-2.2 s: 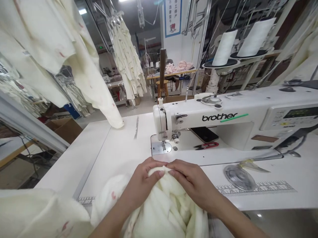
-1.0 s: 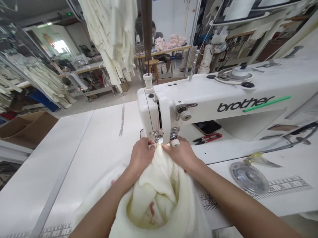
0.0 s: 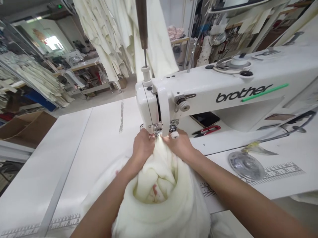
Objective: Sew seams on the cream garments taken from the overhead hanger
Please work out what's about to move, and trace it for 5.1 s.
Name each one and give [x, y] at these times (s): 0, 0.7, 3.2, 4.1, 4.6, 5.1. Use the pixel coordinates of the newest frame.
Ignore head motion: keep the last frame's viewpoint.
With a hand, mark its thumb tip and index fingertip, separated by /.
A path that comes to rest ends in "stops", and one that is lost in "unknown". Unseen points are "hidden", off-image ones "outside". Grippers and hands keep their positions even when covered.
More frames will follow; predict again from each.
right hand: [165, 135]/[166, 138] [170, 131]/[169, 138] unknown

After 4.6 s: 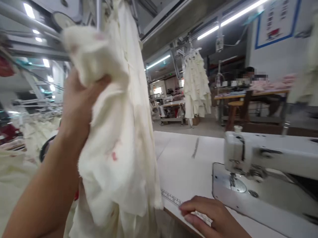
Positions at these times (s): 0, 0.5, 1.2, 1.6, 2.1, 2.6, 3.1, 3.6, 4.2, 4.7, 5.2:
cream garment with pink print: [109, 145] [190, 182] outside outside outside outside [229, 237] [235, 234] [234, 233] [235, 221] [233, 226]

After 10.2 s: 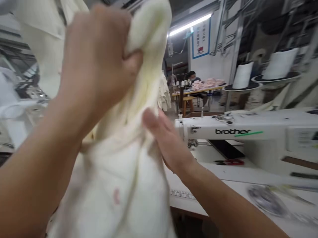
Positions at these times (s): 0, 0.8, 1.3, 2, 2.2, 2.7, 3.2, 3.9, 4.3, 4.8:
cream garment with pink print: [124, 159] [166, 185] [175, 187] [178, 190] [178, 191] [175, 188] [178, 183] [180, 189] [183, 187] [183, 183]
left hand: [148, 50]/[124, 69] [162, 163]/[166, 154] [173, 161]/[176, 163] [173, 171]/[179, 171] [170, 169]/[176, 169] [171, 164]/[172, 161] [182, 155]/[181, 156] stops
right hand: [141, 115]/[134, 106] [180, 167]/[175, 165] [194, 172]/[187, 172] [176, 162]/[180, 169] [173, 166]/[177, 173] [177, 167]/[178, 171] [188, 157]/[185, 158] [190, 157]/[190, 159] stops

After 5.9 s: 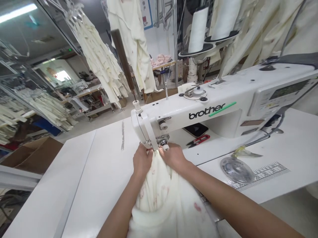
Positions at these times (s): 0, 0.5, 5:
cream garment with pink print: [164, 202] [165, 191] hidden
left hand: [150, 149]/[149, 148] [151, 150]/[151, 150] outside
right hand: [161, 148]/[162, 150] [165, 142]/[164, 147] [134, 210]/[130, 204]

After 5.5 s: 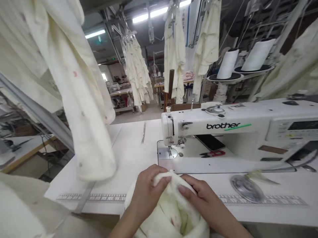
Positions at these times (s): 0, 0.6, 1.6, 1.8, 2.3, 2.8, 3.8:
cream garment with pink print: [169, 212] [177, 218] [168, 200] [168, 194] [172, 196] [172, 188] [171, 194]
left hand: [168, 174]/[170, 176] [166, 185]/[174, 187] [170, 164]/[168, 165] [170, 157]/[169, 159] [167, 153]/[168, 154] [168, 151]/[168, 153] [166, 149]/[165, 151]
right hand: [180, 182]/[174, 185] [169, 180]/[175, 187] [174, 164]/[175, 169] [174, 156]/[176, 162] [176, 153]/[176, 156] [176, 152]/[177, 155] [175, 151]/[177, 154]

